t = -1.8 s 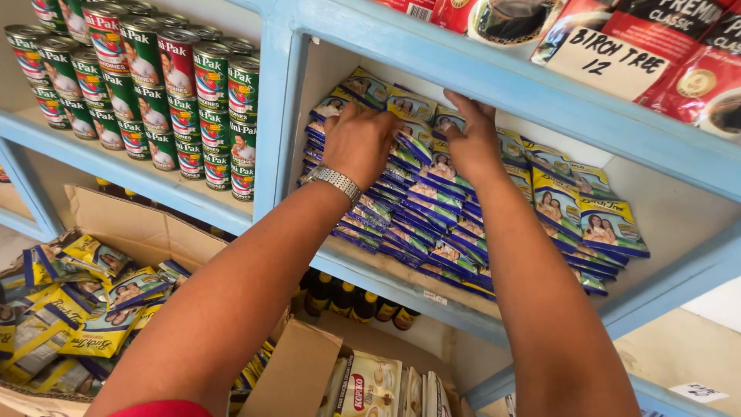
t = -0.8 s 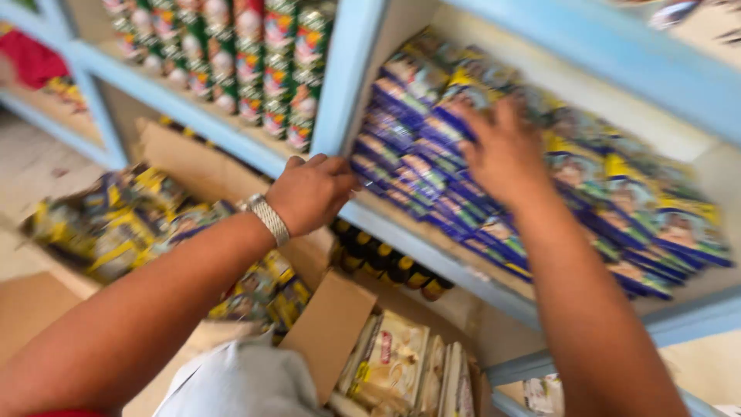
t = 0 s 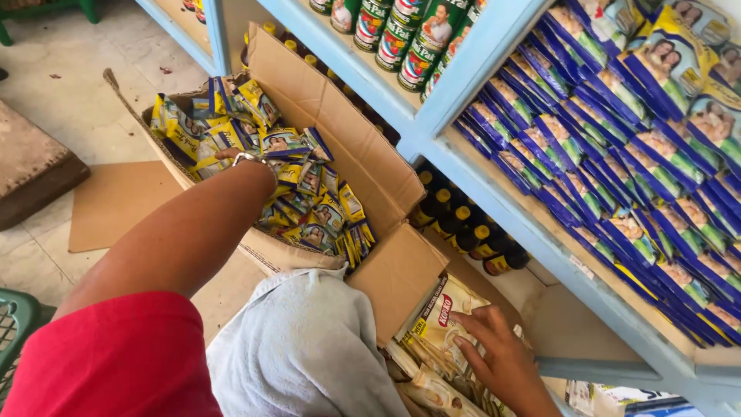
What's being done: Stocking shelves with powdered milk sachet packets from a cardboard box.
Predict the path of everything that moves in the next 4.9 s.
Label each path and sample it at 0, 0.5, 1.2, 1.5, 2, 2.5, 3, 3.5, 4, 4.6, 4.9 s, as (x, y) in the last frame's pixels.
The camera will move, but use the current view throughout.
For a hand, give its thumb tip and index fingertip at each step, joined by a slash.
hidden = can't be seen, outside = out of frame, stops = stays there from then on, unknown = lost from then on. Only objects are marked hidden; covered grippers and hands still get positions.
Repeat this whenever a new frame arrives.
yellow and blue Birch Tree twin sachet: hidden hidden hidden hidden hidden (335, 174) (482, 318) (517, 323) (496, 335) (495, 336) (504, 351)
left hand: (268, 203)/(282, 185) (261, 184)/(270, 173) (246, 184)/(261, 161) (250, 178)/(254, 164) (243, 183)/(238, 176) (333, 178)/(334, 166) (475, 315)/(484, 311) (479, 297)/(504, 283) (484, 330)/(491, 320) (481, 340)/(490, 325) (485, 362)/(494, 343)
right hand: (459, 342)/(455, 316) (473, 345)/(476, 323) (470, 341)/(475, 319) (463, 347)/(465, 328) (462, 342)/(462, 325) (468, 341)/(467, 324) (492, 324)/(480, 316) (539, 342)/(539, 338) (515, 347)/(527, 333) (506, 344)/(507, 329) (529, 345)/(518, 335)

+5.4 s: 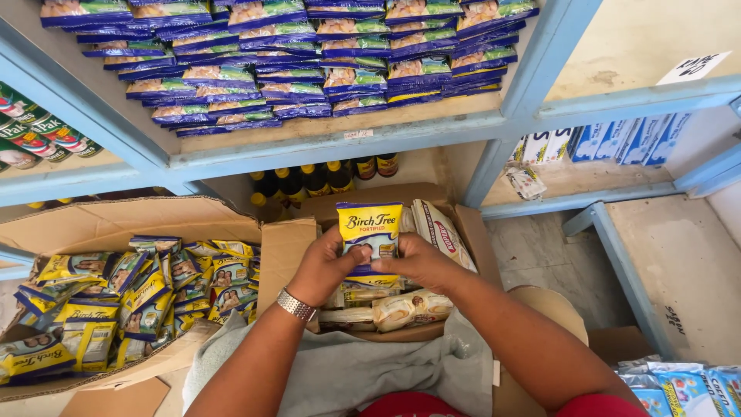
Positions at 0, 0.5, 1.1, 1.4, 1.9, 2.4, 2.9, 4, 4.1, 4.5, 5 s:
yellow and blue Birch Tree twin sachet: (369, 240) (359, 244) (377, 237) (388, 240) (380, 243) (381, 245) (389, 238) (385, 264) (385, 266) (379, 261) (365, 253)
left hand: (367, 252)/(368, 236) (358, 240)/(361, 231) (347, 234)/(359, 227) (374, 261)/(377, 242) (376, 264)/(377, 247) (378, 269)/(382, 261) (375, 255)/(374, 247) (386, 264)/(381, 254) (383, 262)/(383, 255) (374, 249)/(374, 253) (357, 235)/(359, 231)
right hand: (376, 264)/(365, 252) (367, 289)/(352, 267) (381, 263)/(372, 245) (391, 240)/(385, 224) (387, 278)/(372, 252) (389, 236)/(378, 228) (396, 235)/(386, 232) (386, 244)/(389, 249) (385, 245)/(387, 247) (379, 261)/(374, 245) (379, 288)/(364, 266)

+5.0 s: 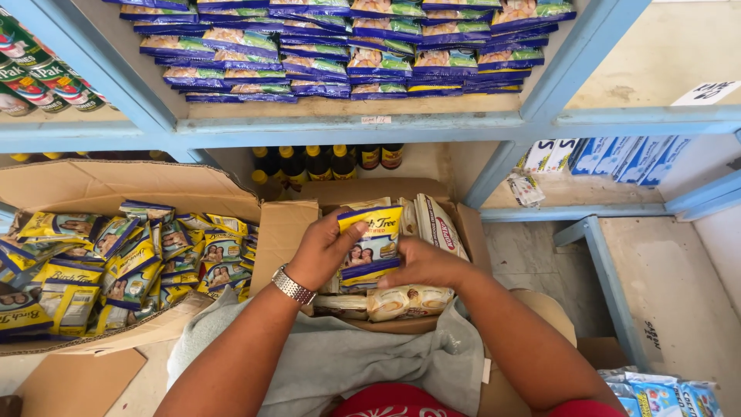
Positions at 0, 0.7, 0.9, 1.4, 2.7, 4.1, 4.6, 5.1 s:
yellow and blue Birch Tree twin sachet: (369, 244) (376, 260) (380, 253) (389, 233) (391, 243) (403, 245) (402, 243) (376, 231)
left hand: (364, 226)/(366, 222) (362, 223)/(362, 213) (364, 225)/(363, 215) (378, 238)/(375, 234) (382, 253)/(382, 235) (393, 272)/(385, 254) (391, 263)/(384, 252) (368, 231)/(367, 223)
right hand: (381, 282)/(366, 258) (385, 245)/(373, 238) (388, 238)/(377, 233) (392, 236)/(383, 227) (393, 236)/(388, 238) (434, 207)/(407, 215) (432, 207)/(406, 210) (389, 257)/(379, 248)

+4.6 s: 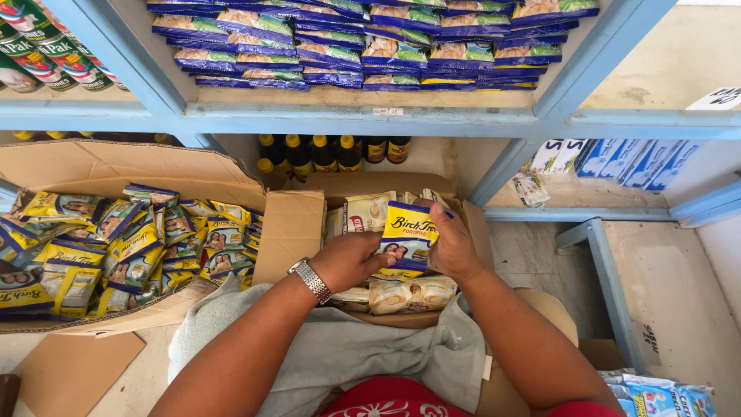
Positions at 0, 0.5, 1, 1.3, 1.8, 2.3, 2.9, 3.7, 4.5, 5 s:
yellow and blue Birch Tree twin sachet: (406, 240) (380, 226) (383, 205) (373, 213) (375, 238) (354, 226) (352, 238) (353, 252) outside outside
left hand: (394, 260)/(388, 248) (374, 226)/(372, 219) (371, 222)/(357, 185) (364, 226)/(349, 172) (375, 231)/(374, 213) (362, 227)/(366, 198) (359, 241)/(362, 215) (358, 276)/(365, 266) outside outside
right hand: (438, 204)/(411, 206) (392, 253)/(382, 243) (408, 215)/(405, 214) (412, 212)/(410, 211) (406, 201)/(396, 197) (401, 217)/(392, 188) (411, 215)/(398, 200) (392, 200)/(378, 180) outside outside

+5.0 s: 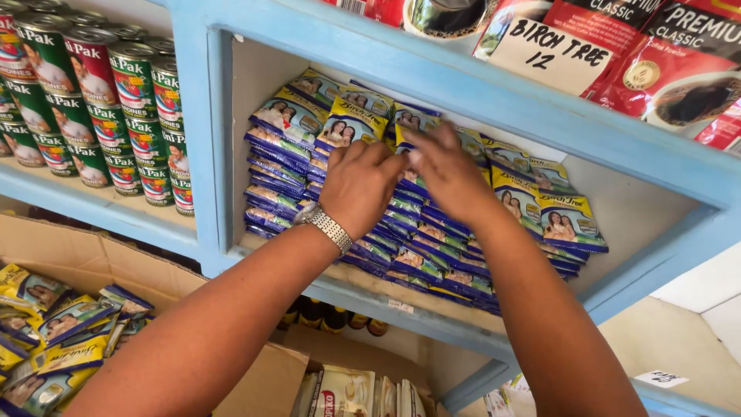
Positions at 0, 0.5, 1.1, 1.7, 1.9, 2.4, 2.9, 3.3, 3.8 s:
yellow and blue Birch Tree twin sachet: (415, 145) (401, 142) (394, 136) (387, 140) (383, 147) (361, 193) stops
left hand: (396, 174)/(403, 163) (311, 271)/(321, 254) (278, 323)/(284, 316) (280, 349)/(289, 341) (278, 346)/(282, 342) (276, 342)/(281, 334) (271, 345)/(277, 341) (191, 356)/(195, 347) (93, 380)/(125, 356)
right hand: (418, 152)/(409, 128) (402, 149)/(393, 133) (377, 122)/(389, 119) (362, 120)/(372, 112) (378, 104)/(388, 120) outside outside outside outside

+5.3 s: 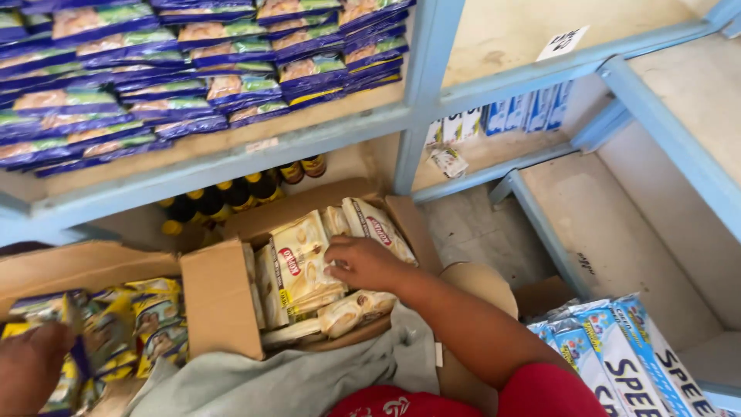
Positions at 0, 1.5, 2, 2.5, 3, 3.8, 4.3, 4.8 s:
yellow and blue Birch Tree twin sachet: (52, 330) (267, 230) (281, 226) (279, 253) (292, 212) (300, 201) (288, 225) (287, 237)
left hand: (52, 355)/(57, 340) (255, 245)/(249, 226) (267, 244)/(273, 231) (246, 243)/(253, 233) (276, 262)/(273, 237) (284, 259)/(281, 248) (281, 257)/(277, 253) (271, 252)/(276, 240)
right hand: (327, 274)/(330, 267) (291, 240)/(281, 217) (292, 222)/(286, 207) (294, 250)/(284, 235) (303, 210)/(297, 189) (316, 193)/(307, 175) (299, 211)/(289, 197) (297, 221)/(286, 214)

